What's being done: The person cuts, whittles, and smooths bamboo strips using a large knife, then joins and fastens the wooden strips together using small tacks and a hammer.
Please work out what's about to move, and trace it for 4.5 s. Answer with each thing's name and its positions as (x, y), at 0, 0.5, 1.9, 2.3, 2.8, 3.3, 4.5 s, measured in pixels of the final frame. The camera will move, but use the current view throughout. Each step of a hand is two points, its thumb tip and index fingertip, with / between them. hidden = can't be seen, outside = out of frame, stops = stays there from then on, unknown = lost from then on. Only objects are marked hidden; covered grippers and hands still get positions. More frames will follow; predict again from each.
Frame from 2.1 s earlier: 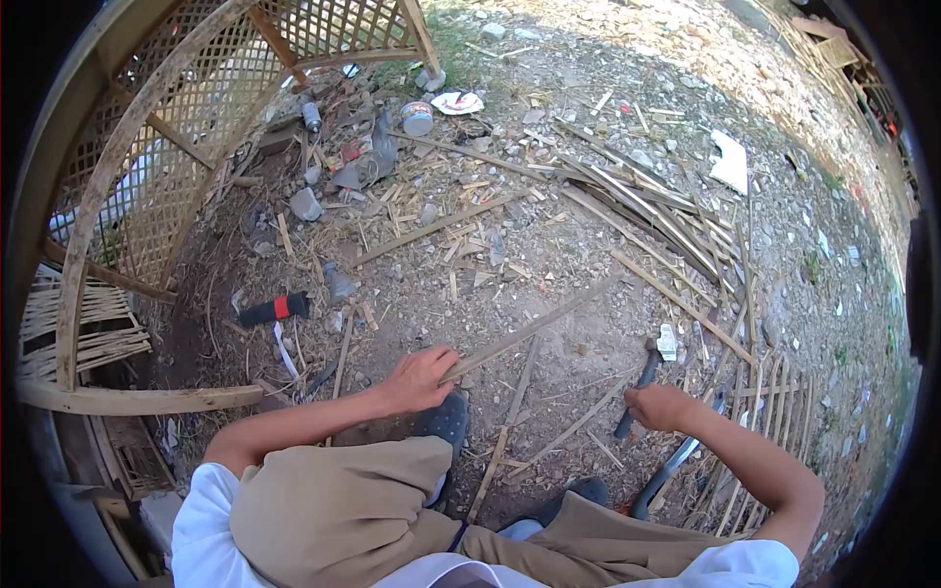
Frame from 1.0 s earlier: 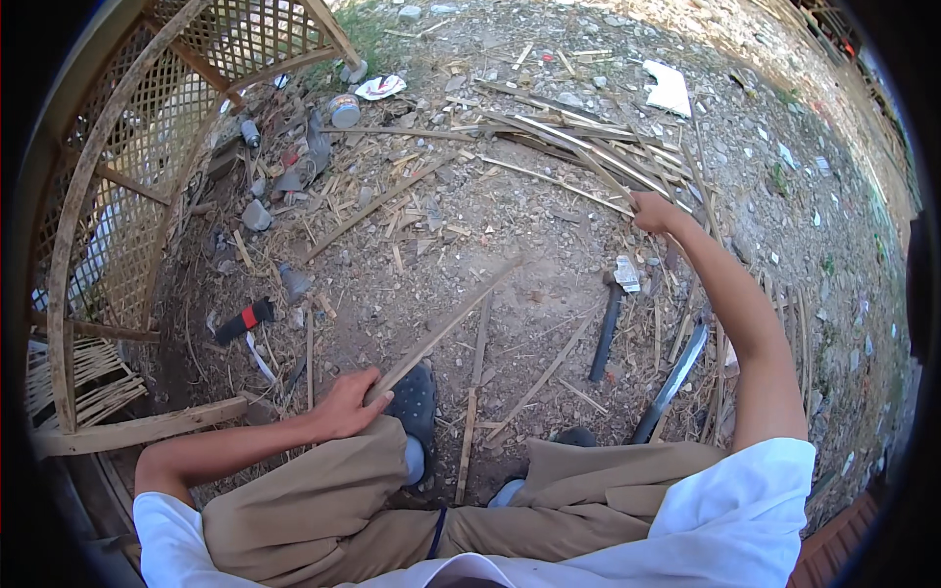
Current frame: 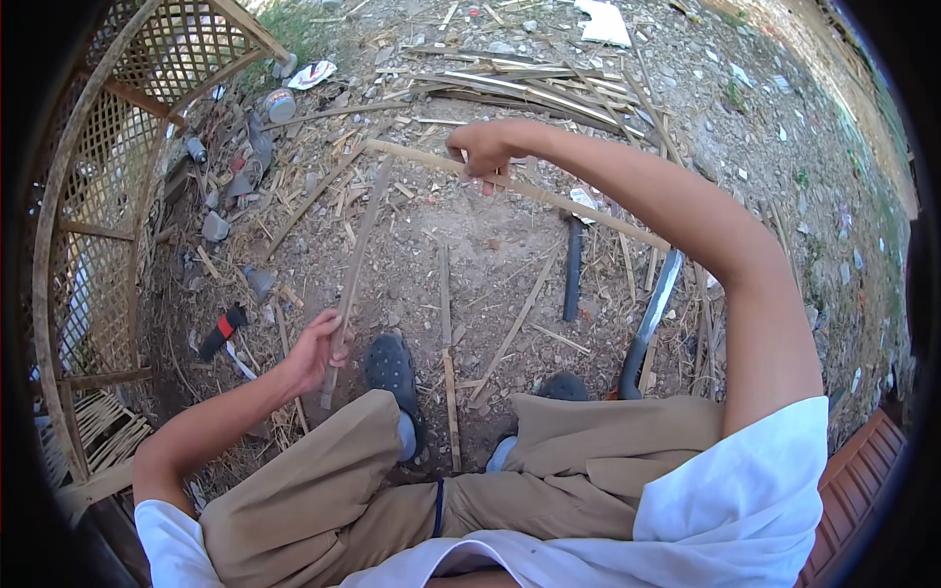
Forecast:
dark weathered bamboo strip: (354, 276) (361, 293) (436, 268) (447, 271) (455, 270) (448, 268) (410, 280)
pale bamboo strip: (522, 188) (338, 156) (459, 262) (463, 269) (472, 276) (476, 265) (475, 157)
left hand: (342, 328)/(347, 317) (360, 310)/(364, 290) (451, 289)/(450, 274) (464, 296)/(458, 281) (442, 230)/(448, 223) (431, 197)/(430, 197) (384, 176)/(394, 169)
right hand: (467, 176)/(466, 166) (382, 163)/(374, 160) (444, 197)/(440, 191) (446, 211)/(443, 207) (455, 231)/(446, 223) (460, 224)/(460, 212) (498, 164)/(492, 160)

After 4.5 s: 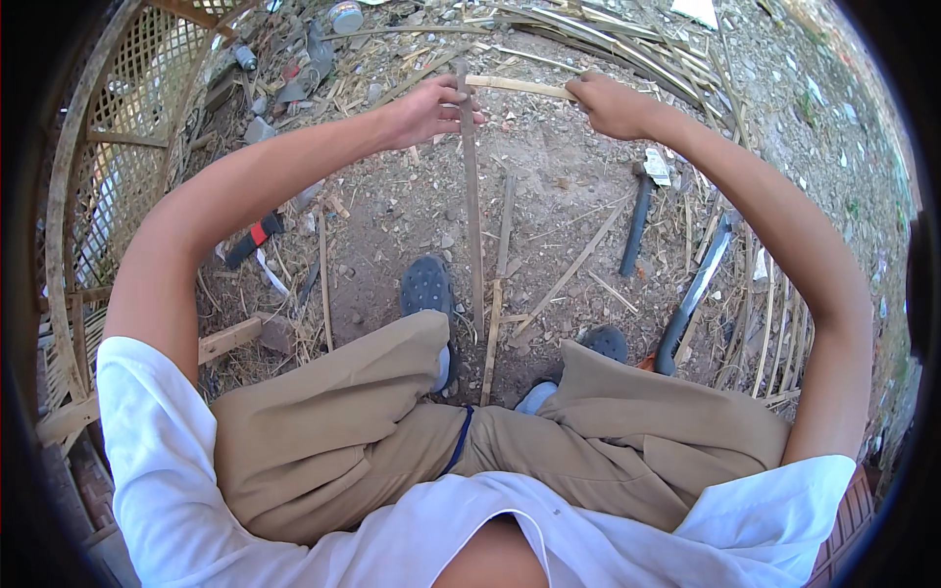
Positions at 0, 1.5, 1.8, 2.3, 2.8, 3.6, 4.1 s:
dark weathered bamboo strip: (473, 203) (490, 222) (482, 222) (467, 221) (464, 220) (445, 212) (451, 209)
pale bamboo strip: (562, 93) (625, 136) (614, 146) (597, 143) (587, 141) (617, 115) (617, 115)
left hand: (465, 92)/(474, 88) (503, 85)/(511, 100) (489, 86)/(499, 101) (458, 84)/(472, 100) (456, 95)/(459, 99) (420, 117)/(417, 109) (422, 119)/(420, 113)
right hand: (585, 104)/(578, 99) (652, 142)/(651, 131) (663, 172)/(653, 159) (679, 193)/(676, 182) (671, 199)/(661, 189) (656, 85)/(649, 76) (652, 79)/(643, 63)

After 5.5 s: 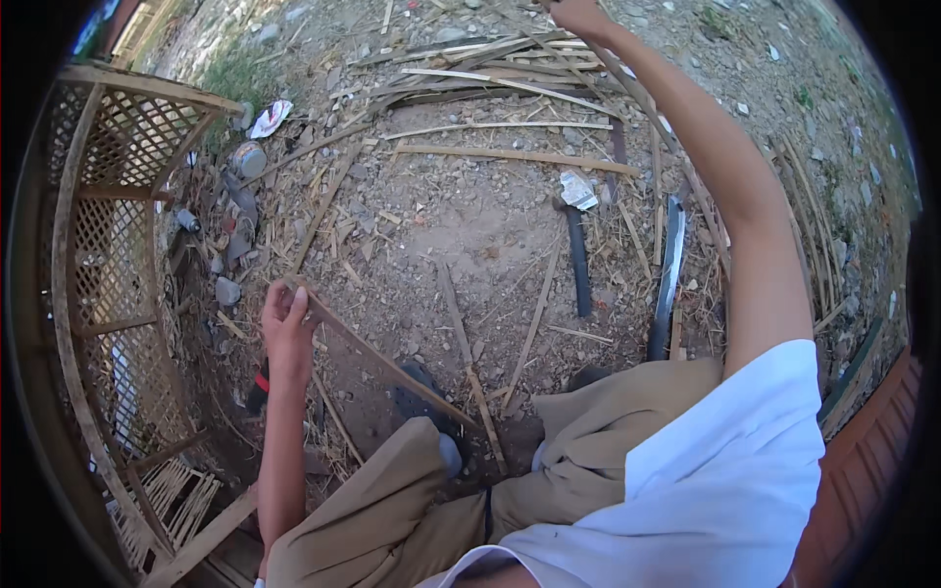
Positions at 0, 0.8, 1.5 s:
dark weathered bamboo strip: (378, 357) (337, 242) (298, 212)
dark weathered bamboo strip: (625, 81) (429, 180) (374, 149)
left hand: (298, 289)/(297, 280) (295, 117)/(288, 97) (236, 99)/(250, 91)
right hand: (541, 4)/(537, 7) (405, 152)/(402, 150) (377, 152)/(374, 146)

